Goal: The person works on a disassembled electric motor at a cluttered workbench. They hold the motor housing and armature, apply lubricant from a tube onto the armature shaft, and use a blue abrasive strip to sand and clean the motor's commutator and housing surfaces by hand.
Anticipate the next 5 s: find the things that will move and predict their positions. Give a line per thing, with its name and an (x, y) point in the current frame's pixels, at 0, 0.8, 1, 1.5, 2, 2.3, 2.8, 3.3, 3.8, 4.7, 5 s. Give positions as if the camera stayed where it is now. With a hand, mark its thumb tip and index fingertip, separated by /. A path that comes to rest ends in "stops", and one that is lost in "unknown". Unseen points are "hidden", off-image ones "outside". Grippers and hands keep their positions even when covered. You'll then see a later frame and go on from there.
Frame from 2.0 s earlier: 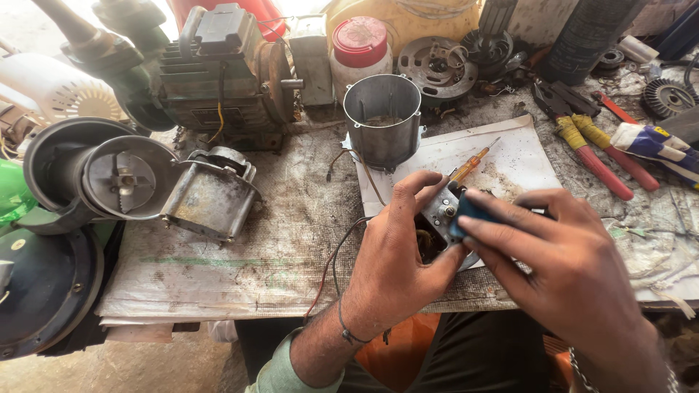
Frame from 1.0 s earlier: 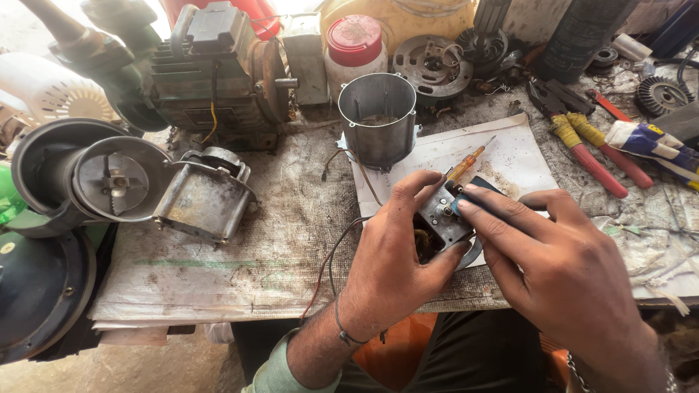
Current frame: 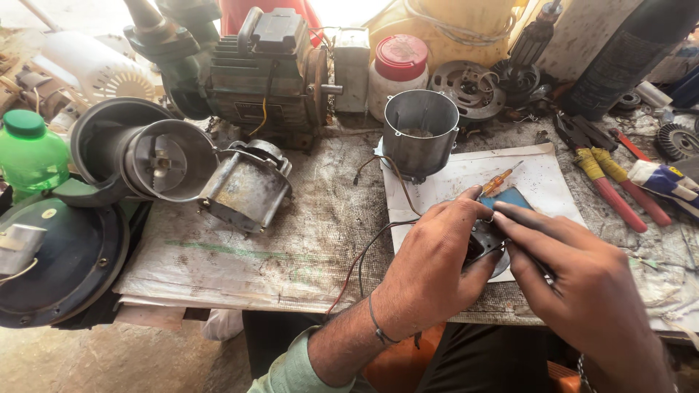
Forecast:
small electric motor with metal bracket and wires: (482, 238) (521, 225) (514, 238) (511, 233) (513, 235) (514, 235) (508, 233) (517, 232) (511, 233) stops
blue abrasive strip: (510, 204) (538, 202) (538, 208) (542, 211) (544, 209) (543, 210) (532, 205) (535, 208) stops
left hand: (493, 258)/(484, 208) (539, 264)/(574, 217) (525, 268)/(506, 192) (512, 263)/(504, 184) (514, 265)/(513, 190) (513, 264)/(508, 188) (518, 261)/(501, 179) (523, 260)/(518, 180) (516, 260)/(504, 173) (509, 262)/(516, 195) (506, 259)/(513, 196)
right hand: (516, 256)/(504, 217) (535, 257)/(532, 221) (538, 260)/(527, 220) (540, 257)/(526, 217) (543, 260)/(528, 221) (543, 256)/(524, 221) (540, 261)/(521, 223) (549, 263)/(529, 220) (544, 268)/(527, 222) (531, 261)/(529, 217) (535, 258)/(529, 217)

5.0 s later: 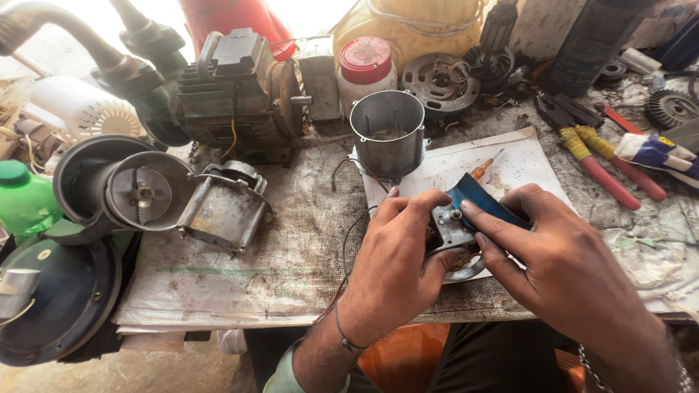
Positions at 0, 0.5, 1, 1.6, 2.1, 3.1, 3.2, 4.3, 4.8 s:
blue abrasive strip: (482, 202) (488, 207) (492, 214) (491, 215) (491, 213) (500, 215) (497, 210) (491, 212) (493, 221)
left hand: (453, 256)/(447, 192) (454, 256)/(446, 193) (454, 259)/(446, 195) (455, 263)/(445, 195) (458, 264)/(444, 197) (460, 266)/(445, 198) (461, 265)/(447, 196) (455, 269)/(445, 207) (457, 267)/(446, 205)
right hand: (484, 252)/(475, 210) (496, 261)/(476, 220) (524, 261)/(476, 216) (526, 264)/(480, 219) (514, 262)/(489, 222) (505, 265)/(490, 221) (506, 265)/(492, 225) (496, 264)/(480, 223) (498, 275)/(481, 233)

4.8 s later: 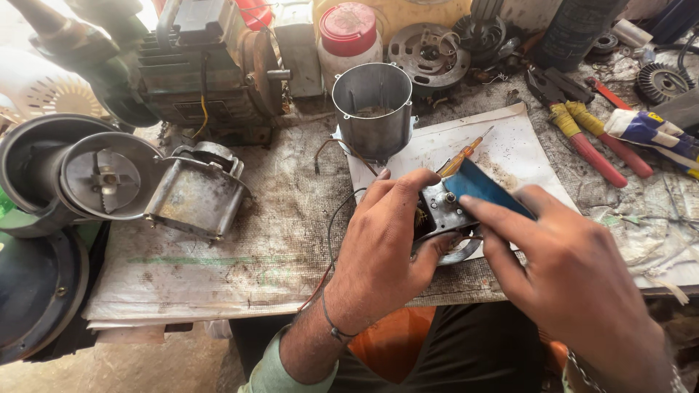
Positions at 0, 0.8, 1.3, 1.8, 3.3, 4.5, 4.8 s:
small electric motor with metal bracket and wires: (443, 214) (440, 213) (449, 205) (449, 210) (457, 212) (461, 214) (464, 213)
blue abrasive strip: (483, 189) (478, 178) (482, 173) (484, 178) (488, 179) (497, 188) (500, 188)
left hand: (446, 238)/(435, 171) (436, 238)/(431, 170) (444, 232)/(437, 161) (447, 236)/(438, 168) (456, 238)/(447, 171) (461, 239)/(451, 173) (463, 237)/(454, 173)
right hand: (487, 244)/(470, 202) (483, 230)/(462, 189) (494, 226)/(478, 191) (498, 232)/(475, 195) (499, 230)/(477, 194) (500, 234)/(480, 192) (503, 236)/(484, 193)

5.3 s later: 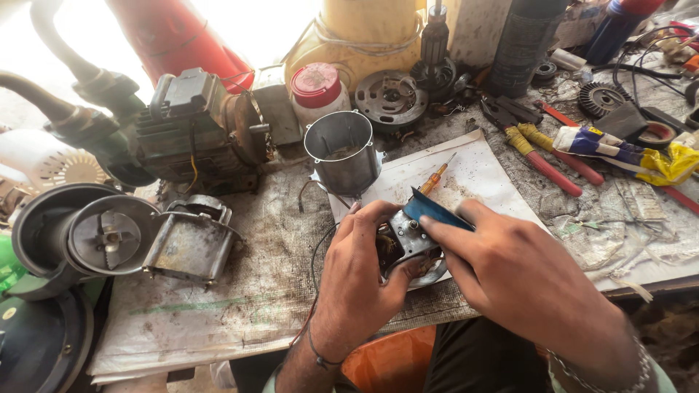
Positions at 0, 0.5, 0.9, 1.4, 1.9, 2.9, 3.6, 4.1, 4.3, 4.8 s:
small electric motor with metal bracket and wires: (410, 241) (406, 241) (404, 242) (405, 240) (407, 241) (407, 241) (407, 239) (398, 241) stops
blue abrasive strip: (437, 213) (433, 210) (432, 213) (437, 217) (438, 217) (437, 217) (448, 226) (455, 240) (448, 248) (449, 244)
left hand: (411, 261)/(391, 205) (408, 262)/(390, 206) (408, 262)/(389, 209) (409, 261)/(390, 207) (410, 261)/(390, 208) (413, 262)/(390, 209) (412, 259)/(388, 204) (408, 261)/(379, 212) (400, 265)/(378, 215) (423, 265)/(371, 207)
right hand: (451, 260)/(431, 221) (449, 260)/(429, 221) (448, 259)/(428, 223) (450, 260)/(426, 223) (452, 261)/(430, 225) (448, 260)/(429, 226) (460, 265)/(440, 229) (481, 289)/(449, 245) (479, 293)/(441, 251) (471, 282)/(441, 242)

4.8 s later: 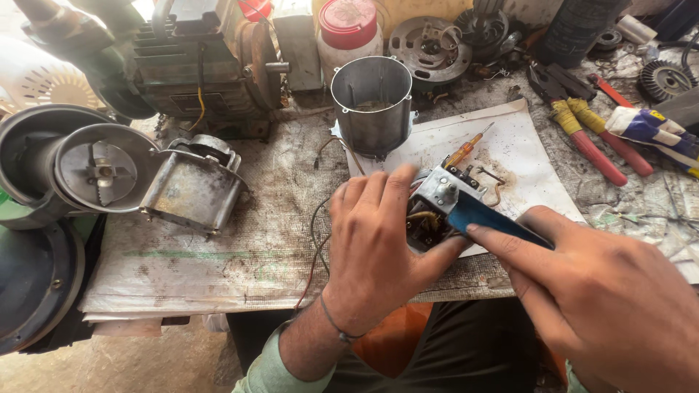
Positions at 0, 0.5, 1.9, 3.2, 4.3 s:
small electric motor with metal bracket and wires: (438, 205) (443, 209) (449, 214) (444, 215) (443, 221)
blue abrasive strip: (491, 221) (491, 224) (491, 200) stops
left hand: (464, 241)/(412, 165) (463, 251)/(419, 141) (431, 257)/(452, 164) (416, 245)/(435, 157) (420, 252)/(441, 176)
right hand: (512, 266)/(481, 217) (515, 265)/(482, 216) (520, 255)/(480, 209) (499, 250)/(475, 199) (487, 237)/(466, 207)

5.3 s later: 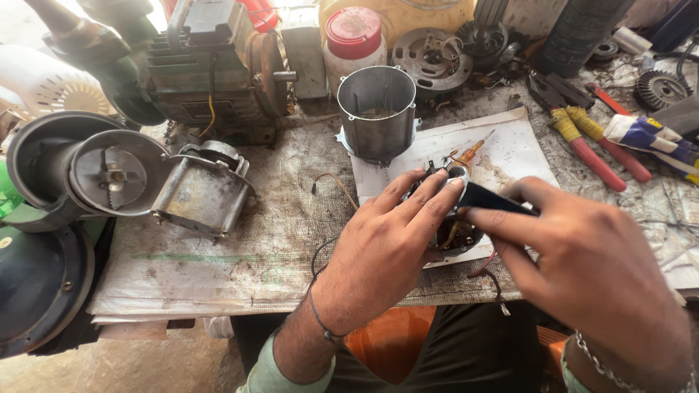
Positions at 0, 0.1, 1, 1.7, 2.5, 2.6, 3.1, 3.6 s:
left hand: (426, 244)/(453, 175) (429, 246)/(454, 175) (427, 244)/(455, 175) (439, 250)/(455, 173) (434, 251)/(453, 175) (436, 250)/(452, 176) (449, 252)/(453, 175) (456, 253)/(456, 177)

